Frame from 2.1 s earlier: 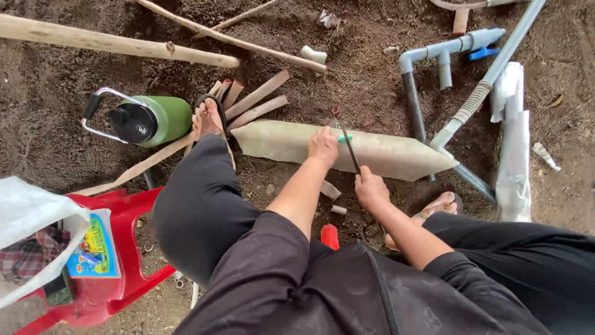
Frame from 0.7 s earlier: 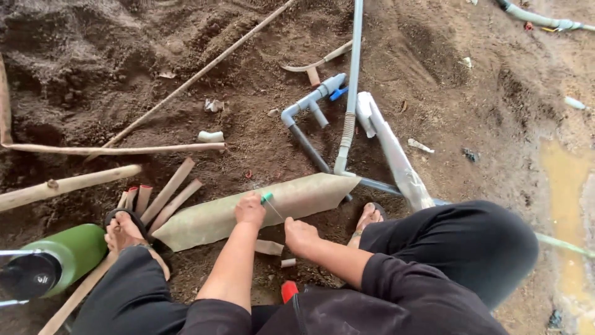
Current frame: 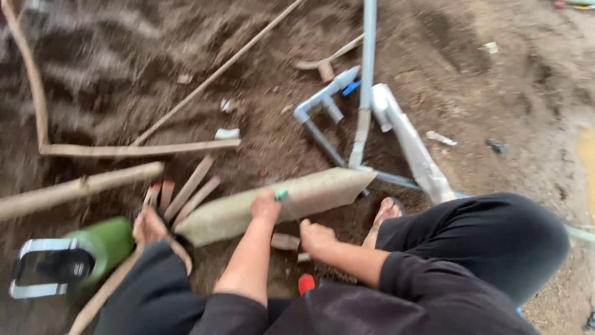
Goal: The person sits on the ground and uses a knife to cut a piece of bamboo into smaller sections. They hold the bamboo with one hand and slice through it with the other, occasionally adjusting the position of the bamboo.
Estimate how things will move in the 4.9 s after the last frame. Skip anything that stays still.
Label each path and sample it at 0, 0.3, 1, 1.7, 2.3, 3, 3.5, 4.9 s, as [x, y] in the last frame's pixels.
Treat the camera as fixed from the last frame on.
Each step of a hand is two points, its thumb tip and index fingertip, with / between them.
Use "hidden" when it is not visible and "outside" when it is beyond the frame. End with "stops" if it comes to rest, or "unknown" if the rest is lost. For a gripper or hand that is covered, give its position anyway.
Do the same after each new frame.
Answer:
thin dark saw blade: [292, 205] [294, 204] [287, 199] [286, 201] [284, 200] [289, 211] [286, 209] [278, 198]
right hand: [308, 233]/[309, 230] [307, 224]/[308, 218] [306, 220]/[308, 220] [305, 222]/[309, 221] [301, 219]/[303, 216] [309, 232]/[309, 229] [306, 229]/[309, 226] [296, 220]/[298, 218]

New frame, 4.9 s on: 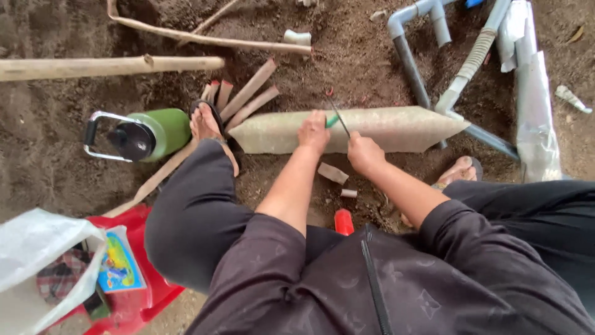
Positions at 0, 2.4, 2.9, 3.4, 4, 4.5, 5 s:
short green tube piece: [331, 121] [339, 110] [336, 114] stops

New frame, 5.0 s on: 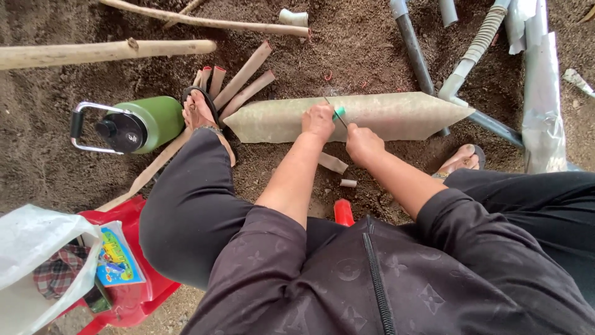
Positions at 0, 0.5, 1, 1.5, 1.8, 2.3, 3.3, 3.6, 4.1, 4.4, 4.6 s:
thin dark saw blade: [336, 112] [339, 111] [343, 111] [342, 119] [338, 112] [335, 109] [341, 126] [339, 121] [341, 127] [341, 123] [348, 135]
right hand: [349, 136]/[353, 138] [352, 138]/[354, 137] [354, 141]/[361, 145] [358, 145]/[365, 148] [351, 136]/[354, 139] [352, 133]/[354, 133] [356, 149]/[356, 149] [357, 149]/[356, 149] [357, 152]/[357, 151] [356, 145]/[355, 144] [365, 161]/[365, 162]

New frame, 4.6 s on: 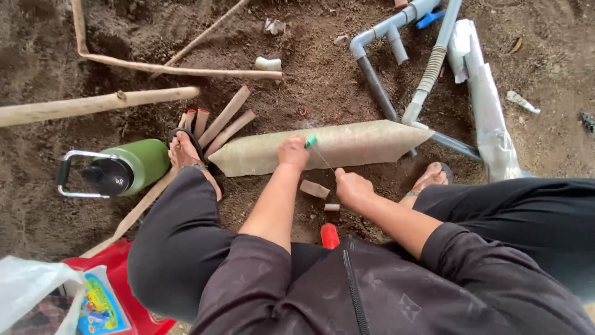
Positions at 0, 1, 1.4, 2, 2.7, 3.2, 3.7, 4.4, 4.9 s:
short green tube piece: [310, 142] [313, 149] [310, 145] [311, 145] [314, 147] [317, 148] [313, 145] [311, 152] [309, 155]
right hand: [341, 181]/[342, 182] [335, 172]/[336, 174] [332, 171]/[334, 171] [333, 172]/[335, 172] [336, 169]/[337, 177] [336, 176]/[339, 179] [336, 178]/[339, 181] [333, 186]/[340, 185] [333, 186]/[335, 187]

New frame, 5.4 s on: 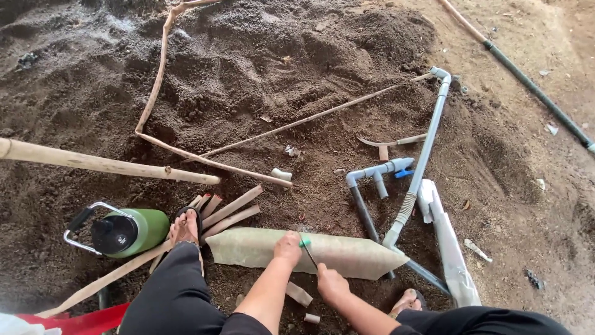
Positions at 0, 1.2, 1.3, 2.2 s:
thin dark saw blade: [309, 252] [311, 234] [311, 236] [315, 247]
right hand: [322, 275]/[325, 275] [323, 259]/[325, 257] [322, 262]/[325, 261] [323, 275]/[325, 270]

